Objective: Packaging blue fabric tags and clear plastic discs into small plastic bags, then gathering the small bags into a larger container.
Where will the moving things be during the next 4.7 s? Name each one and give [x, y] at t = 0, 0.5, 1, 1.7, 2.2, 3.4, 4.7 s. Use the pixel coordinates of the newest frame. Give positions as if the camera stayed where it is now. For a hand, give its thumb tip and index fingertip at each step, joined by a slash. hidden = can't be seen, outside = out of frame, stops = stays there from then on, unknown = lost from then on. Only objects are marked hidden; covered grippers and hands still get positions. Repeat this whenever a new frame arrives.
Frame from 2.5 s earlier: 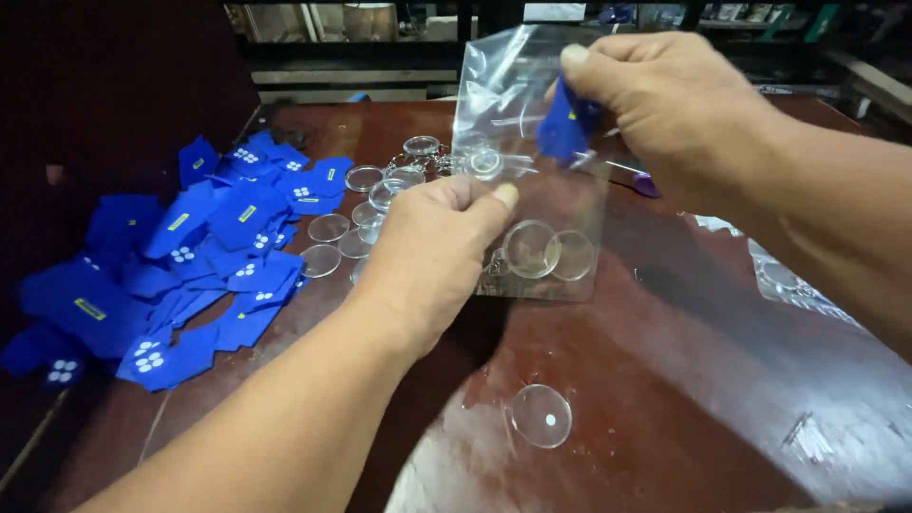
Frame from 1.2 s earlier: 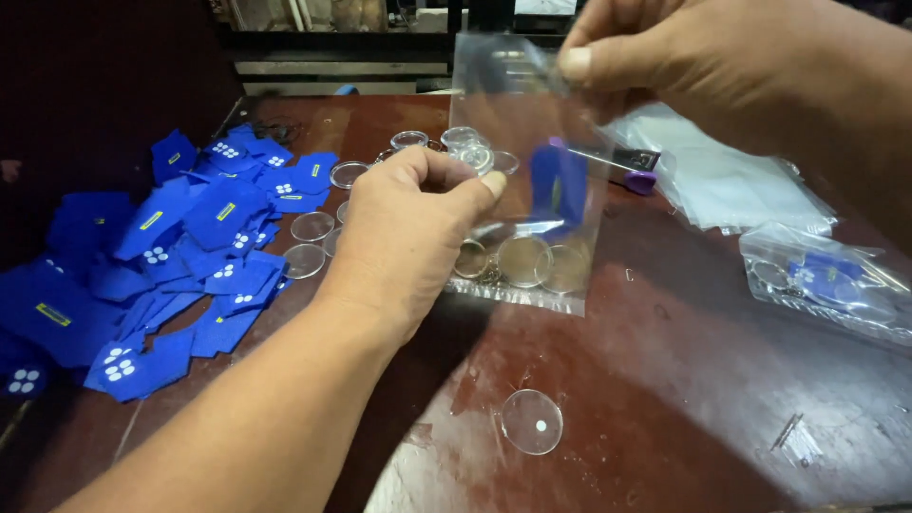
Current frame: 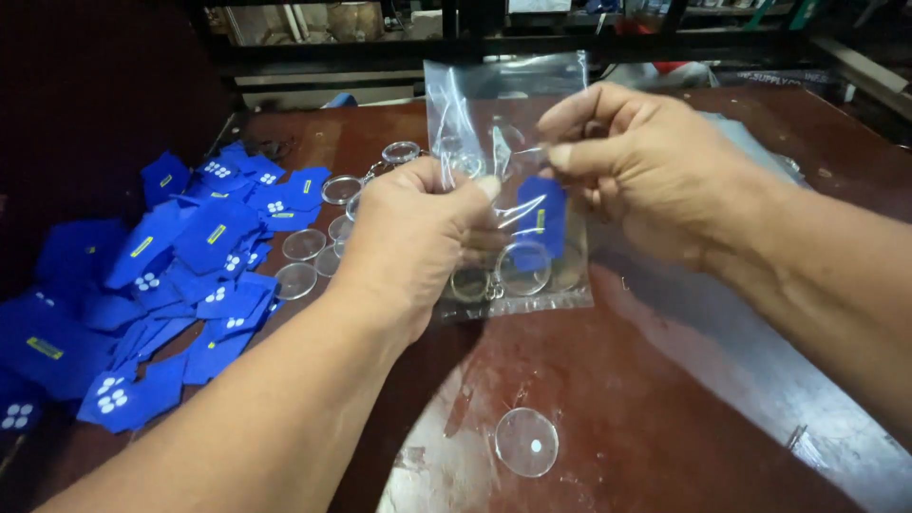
clear plastic bag with keyring and discs: [510, 185] [491, 163] [500, 165] [526, 177] [514, 194] [527, 204] [521, 236]
blue fabric tag with yellow label: [539, 222] [513, 213] [518, 217] [529, 237] [517, 255] [532, 249] [526, 279]
left hand: [498, 178]/[481, 196] [465, 143]/[460, 169] [482, 162]/[489, 169] [526, 179]/[499, 194] [498, 215]/[496, 207] [215, 294]/[238, 277] [392, 172]/[410, 140]
right hand: [547, 159]/[549, 129] [532, 169]/[535, 192] [547, 178]/[555, 206] [538, 213]/[558, 219] [529, 218]/[550, 224] [562, 173]/[549, 196] [542, 190]/[543, 212]

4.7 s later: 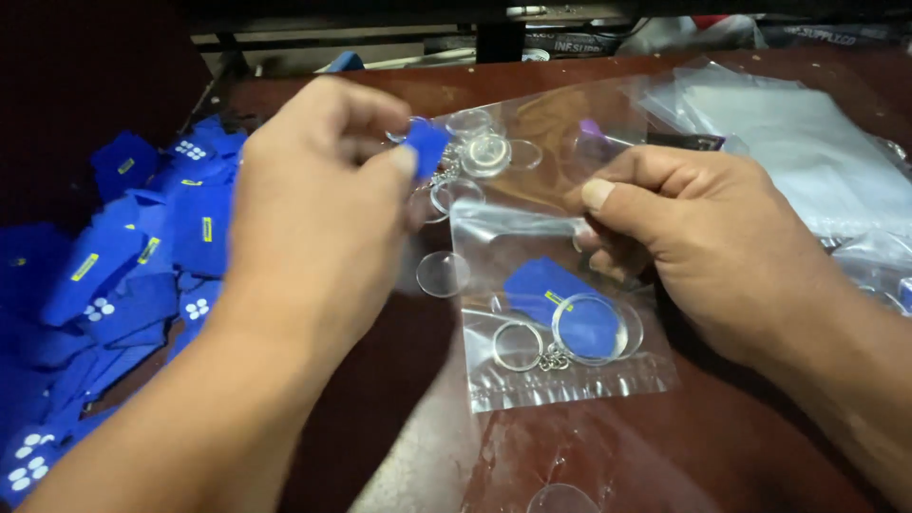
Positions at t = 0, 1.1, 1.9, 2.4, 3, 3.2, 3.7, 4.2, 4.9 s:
clear plastic bag with keyring and discs: [553, 249] [550, 278] [549, 305] [553, 301] [552, 311] [551, 308] [549, 310] [551, 313] [542, 306]
blue fabric tag with yellow label: [559, 304] [557, 326] [549, 333] [554, 335] [550, 339] [550, 337] [549, 343] [547, 340] [538, 336]
blue fabric tag with white dots: [425, 148] [424, 129] [509, 171] [488, 169] [532, 171] [581, 138] [617, 109] [563, 138] [562, 140]
left hand: [391, 168]/[414, 124] [397, 113]/[413, 158] [499, 198]/[497, 198] [485, 192]/[484, 196] [492, 219]/[502, 207] [481, 218]/[486, 154] [478, 205]/[488, 204] [480, 197]/[487, 196] [482, 207]/[491, 200]
right hand: [583, 191]/[583, 221] [575, 213]/[570, 236] [511, 188]/[507, 188] [555, 176]/[546, 178] [554, 158]/[560, 161] [600, 130]/[608, 132] [617, 142]/[631, 109] [574, 141]/[589, 140] [574, 153]/[591, 146]

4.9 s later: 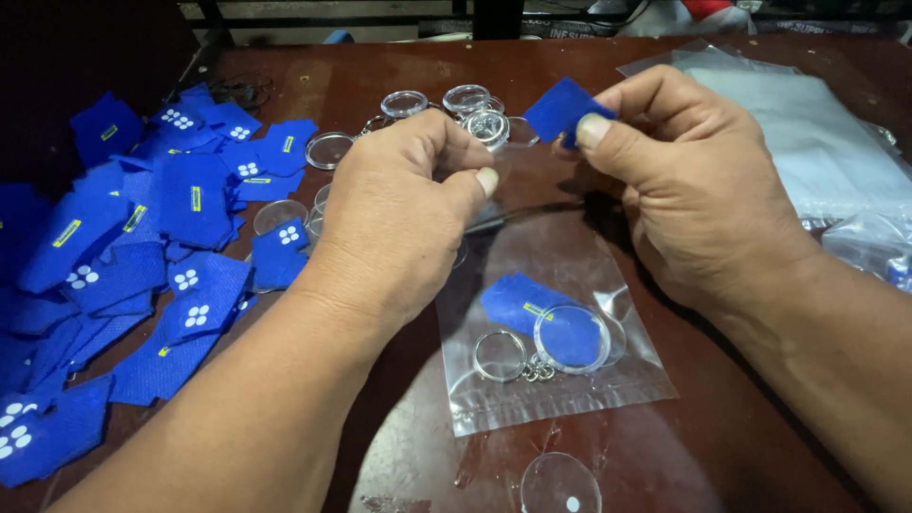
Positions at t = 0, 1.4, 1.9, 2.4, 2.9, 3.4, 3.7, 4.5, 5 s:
clear plastic bag with keyring and discs: [542, 282] [514, 286] [510, 287] [513, 288] [517, 285] [555, 271] [556, 272] [556, 272] [549, 244]
blue fabric tag with yellow label: [537, 312] [498, 312] [495, 314] [499, 314] [504, 311] [547, 278] [549, 278] [550, 275] [539, 277]
blue fabric tag with white dots: [566, 113] [568, 107] [566, 106] [542, 124] [543, 120] [549, 128] [552, 130] [557, 123] [557, 69]
left hand: [483, 181]/[492, 174] [489, 179]/[497, 191] [481, 166]/[482, 168] [484, 167]/[488, 171] [482, 163]/[478, 174] [366, 55]/[387, 55] [392, 16]/[360, 0] [402, 48]/[399, 68] [517, 126]/[456, 69]
right hand: [578, 126]/[595, 119] [574, 121]/[585, 128] [579, 106]/[580, 127] [552, 145]/[553, 153] [550, 143]/[555, 150] [563, 145]/[564, 158] [567, 148]/[565, 152] [567, 141]/[572, 148] [565, 97]/[573, 88]

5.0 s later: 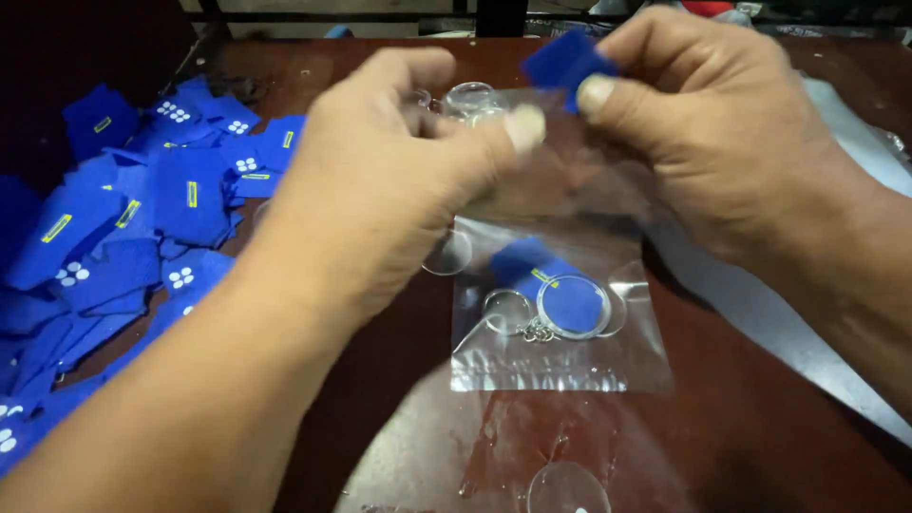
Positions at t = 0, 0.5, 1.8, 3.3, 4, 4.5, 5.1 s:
clear plastic bag with keyring and discs: [556, 245] [556, 265] [543, 270] [539, 277] stops
blue fabric tag with yellow label: [544, 279] [543, 286] [533, 294] [526, 300] stops
blue fabric tag with white dots: [567, 66] [565, 107] [594, 71] [574, 114] [573, 113] [563, 126] [574, 106]
left hand: [529, 123]/[463, 65] [496, 173]/[493, 193] [482, 168]/[481, 177] [485, 156]/[493, 178] stops
right hand: [574, 95]/[583, 86] [570, 135]/[576, 132] [601, 89]/[609, 99] [582, 116]/[599, 133] [591, 114]/[601, 127] [572, 128]/[562, 137] [591, 115]/[604, 116]

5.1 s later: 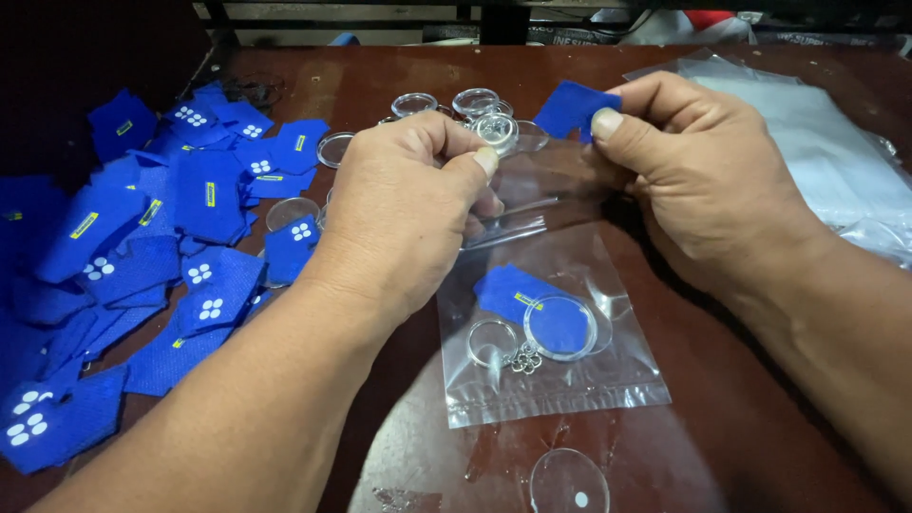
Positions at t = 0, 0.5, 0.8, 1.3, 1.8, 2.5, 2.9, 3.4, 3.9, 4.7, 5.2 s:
blue fabric tag with white dots: [576, 111] [551, 143] [572, 115] [552, 139] [555, 139] [571, 117] [571, 119] [552, 149] [562, 133] [563, 259] [548, 264]
right hand: [592, 121]/[604, 122] [568, 138]/[567, 150] [599, 108]/[593, 117] [576, 133]/[570, 148] [577, 130]/[575, 145] [596, 106]/[591, 125] [595, 109]/[590, 126] [567, 138]/[566, 155] [580, 122]/[586, 139] [635, 69]/[590, 97] [563, 284]/[534, 255]

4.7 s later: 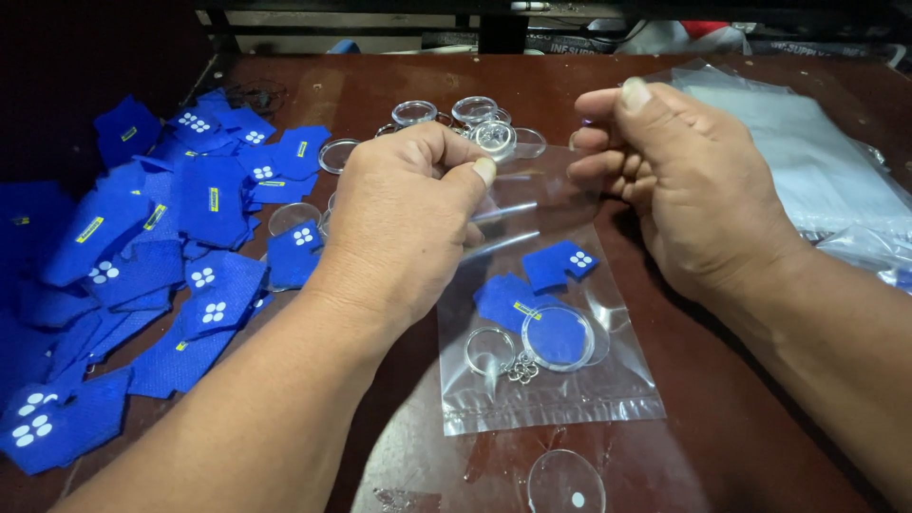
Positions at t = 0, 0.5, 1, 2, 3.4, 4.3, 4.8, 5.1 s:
blue fabric tag with white dots: [559, 265] [544, 270] [542, 257] [616, 159] [585, 126] [551, 153] [539, 173] [545, 164]
right hand: [628, 81]/[585, 107] [559, 289]/[531, 261] [550, 268]/[519, 227] [602, 181]/[577, 144] [604, 104]/[601, 120] [561, 154]/[564, 149] [548, 169]/[547, 173] [560, 155]/[563, 160]

